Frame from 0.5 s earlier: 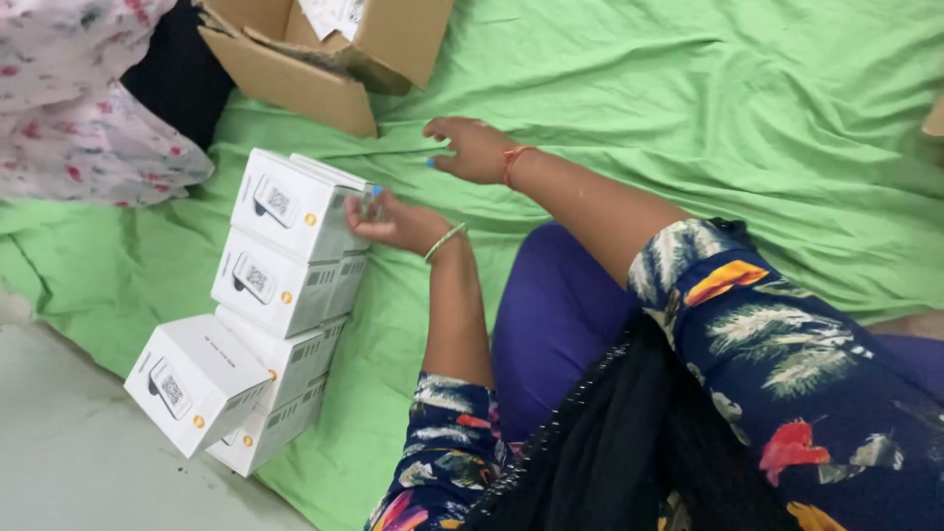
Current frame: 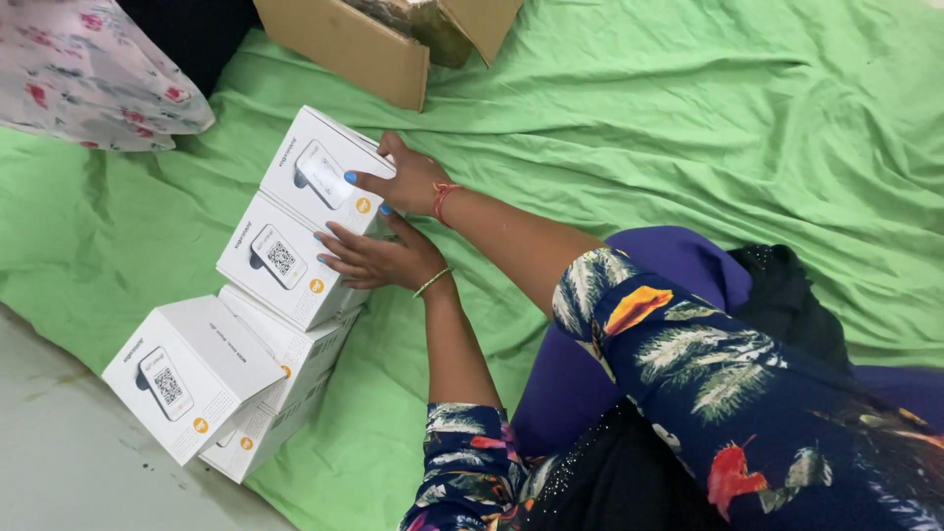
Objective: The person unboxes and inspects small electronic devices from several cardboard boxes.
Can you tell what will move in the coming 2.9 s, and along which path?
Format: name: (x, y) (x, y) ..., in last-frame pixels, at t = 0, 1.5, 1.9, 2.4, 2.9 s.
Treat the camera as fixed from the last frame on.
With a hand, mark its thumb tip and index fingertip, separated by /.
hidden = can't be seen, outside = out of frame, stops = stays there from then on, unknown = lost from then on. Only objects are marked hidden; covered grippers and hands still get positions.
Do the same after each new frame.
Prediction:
white device box with QR code picture: (330, 171) (920, 13) outside outside outside
left hand: (387, 203)/(326, 225) (808, 62)/outside (837, 56)/outside (818, 57)/(733, 15) (830, 55)/(753, 11)
right hand: (353, 180)/(381, 151) (935, 85)/outside (918, 87)/outside (905, 85)/outside (915, 77)/outside

